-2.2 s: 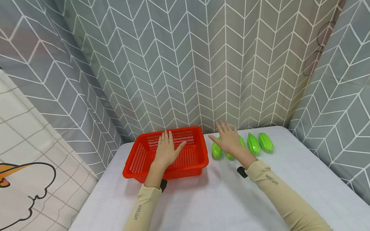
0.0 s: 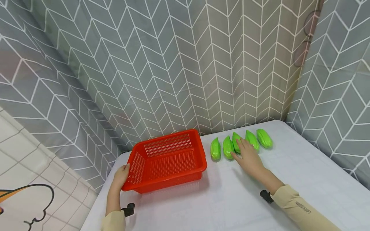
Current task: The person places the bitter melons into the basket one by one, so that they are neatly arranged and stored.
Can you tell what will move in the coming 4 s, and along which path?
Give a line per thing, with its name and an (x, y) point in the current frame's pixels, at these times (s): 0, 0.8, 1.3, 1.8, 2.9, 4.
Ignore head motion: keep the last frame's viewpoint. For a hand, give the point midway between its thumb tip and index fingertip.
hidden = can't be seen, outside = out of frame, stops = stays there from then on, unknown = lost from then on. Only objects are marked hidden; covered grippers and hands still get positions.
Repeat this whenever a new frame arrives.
green bitter melon: hidden (249, 161) (250, 163) (247, 158) (218, 142) (181, 145)
right hand: (235, 147) (246, 157) (249, 159) (244, 154) (216, 137) (177, 141)

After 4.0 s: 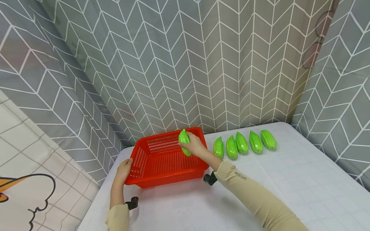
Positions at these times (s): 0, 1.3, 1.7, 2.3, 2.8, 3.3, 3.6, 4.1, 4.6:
green bitter melon: (185, 142) (160, 160) (154, 164) (148, 167) (147, 169) stops
right hand: (180, 138) (154, 160) (149, 163) (144, 168) stops

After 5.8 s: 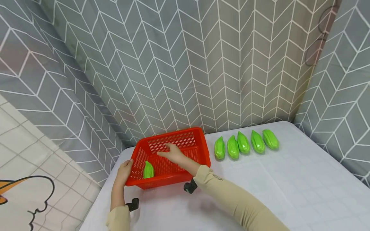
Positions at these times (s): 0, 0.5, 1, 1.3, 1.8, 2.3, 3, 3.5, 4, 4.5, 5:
green bitter melon: (220, 148) (220, 148) (220, 148) (220, 148) (220, 148) (220, 148) (218, 146) (220, 138) (211, 129) (197, 132) (185, 134)
right hand: (159, 149) (173, 141) (193, 130) (205, 128) unknown

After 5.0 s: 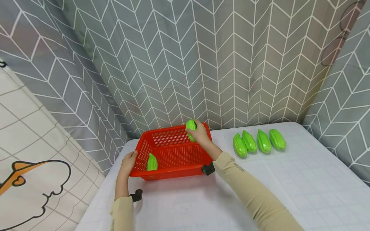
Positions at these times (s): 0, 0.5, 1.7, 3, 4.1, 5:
green bitter melon: (191, 130) (180, 133) (160, 147) (159, 163) stops
right hand: (188, 124) (176, 127) (156, 143) (156, 159) (155, 157) (165, 149)

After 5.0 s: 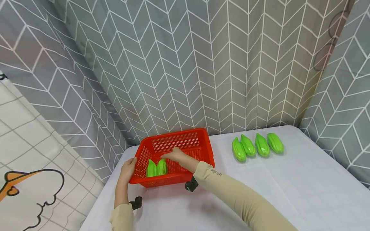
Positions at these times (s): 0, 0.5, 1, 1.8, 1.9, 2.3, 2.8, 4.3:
right hand: (166, 154) (170, 149) (186, 138) (216, 133) (220, 134) (231, 136) (235, 140) (235, 143)

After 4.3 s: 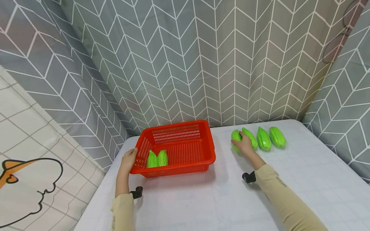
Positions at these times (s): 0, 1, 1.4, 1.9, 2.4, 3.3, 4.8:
green bitter melon: (236, 141) (228, 130) (217, 127) (205, 127) (192, 131) (182, 144) (175, 157)
right hand: (237, 137) (226, 125) (216, 122) (203, 121) (189, 126) (177, 140) (170, 160)

